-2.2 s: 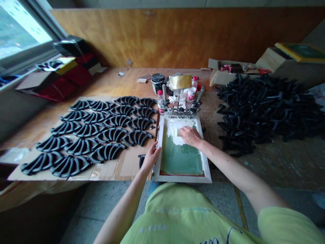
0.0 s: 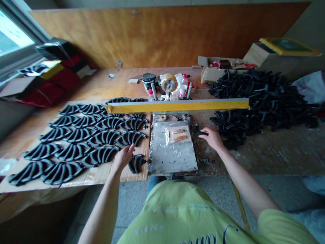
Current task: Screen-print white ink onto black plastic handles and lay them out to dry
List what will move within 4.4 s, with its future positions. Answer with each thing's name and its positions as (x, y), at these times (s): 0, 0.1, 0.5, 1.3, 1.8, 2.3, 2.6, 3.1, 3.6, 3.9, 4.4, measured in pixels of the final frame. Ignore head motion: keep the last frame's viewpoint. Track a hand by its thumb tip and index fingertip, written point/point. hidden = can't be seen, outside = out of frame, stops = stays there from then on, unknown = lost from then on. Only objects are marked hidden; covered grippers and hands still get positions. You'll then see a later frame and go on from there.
screen-printing frame with yellow edge: (178, 106) (178, 106) (177, 118) (175, 145) (175, 144) (174, 125) (177, 106) (177, 106) (177, 106) (177, 106) (174, 140)
small wooden squeegee: hidden hidden (174, 106) (169, 132) (167, 136) (169, 105) stops
black plastic handle: (204, 134) (188, 133) (173, 134) hidden hidden hidden (175, 133) (117, 169) (126, 164) stops
black plastic handle: hidden hidden hidden hidden hidden hidden hidden (217, 133) (211, 132) (174, 134) hidden
right hand: (200, 136)/(201, 134) (190, 136)/(190, 135) (178, 137)/(176, 134) (176, 134)/(174, 134) (173, 138)/(172, 137) (197, 112)/(196, 112) (180, 136)/(178, 135) (211, 133)/(213, 137) (208, 138)/(212, 135) (180, 136)/(176, 133) unknown

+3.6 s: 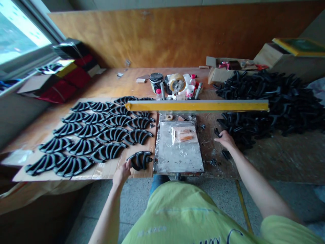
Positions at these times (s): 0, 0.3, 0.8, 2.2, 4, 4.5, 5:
screen-printing frame with yellow edge: (193, 106) (193, 106) (185, 140) (181, 144) (188, 106) (188, 106) (181, 145)
small wooden squeegee: (180, 104) (180, 104) (180, 104) (177, 134) hidden hidden (182, 112)
black plastic handle: (218, 134) (181, 134) hidden hidden hidden hidden (125, 164)
black plastic handle: hidden hidden hidden hidden (212, 138) (179, 134) hidden
left hand: (133, 160)/(134, 164) (142, 125)/(147, 130) (149, 131)/(156, 132) (160, 147)/(158, 141) unknown
right hand: (215, 139)/(219, 136) (187, 136)/(183, 133) unknown

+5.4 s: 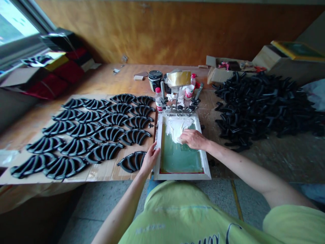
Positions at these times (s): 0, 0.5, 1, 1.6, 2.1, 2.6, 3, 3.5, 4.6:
screen-printing frame with yellow edge: (181, 145) (181, 147) (196, 113) (204, 104) stops
small wooden squeegee: (181, 139) (180, 126) (183, 99) stops
black plastic handle: hidden hidden (182, 135) (148, 163) (118, 170) (114, 167) (112, 167) (109, 170) (109, 168)
left hand: (159, 149)/(157, 143) (159, 147)/(157, 142) (143, 111)/(154, 112) (138, 161)/(144, 168) (118, 172)/(121, 175) (111, 170)/(111, 173) (109, 170)/(107, 172) (98, 176)/(98, 180) (111, 173)/(109, 173)
right hand: (184, 139)/(182, 140) (180, 130)/(177, 125) (201, 122)/(200, 120) (150, 171)/(148, 164) (136, 179)/(139, 168) (137, 176)/(138, 166) (138, 176)/(139, 166) (138, 174)/(139, 165) (136, 173)/(140, 162)

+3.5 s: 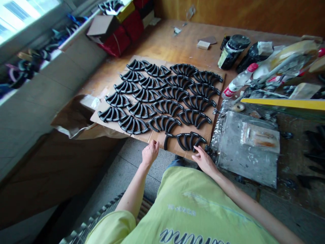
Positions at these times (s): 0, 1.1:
left hand: (159, 143)/(157, 145) (168, 144)/(165, 144)

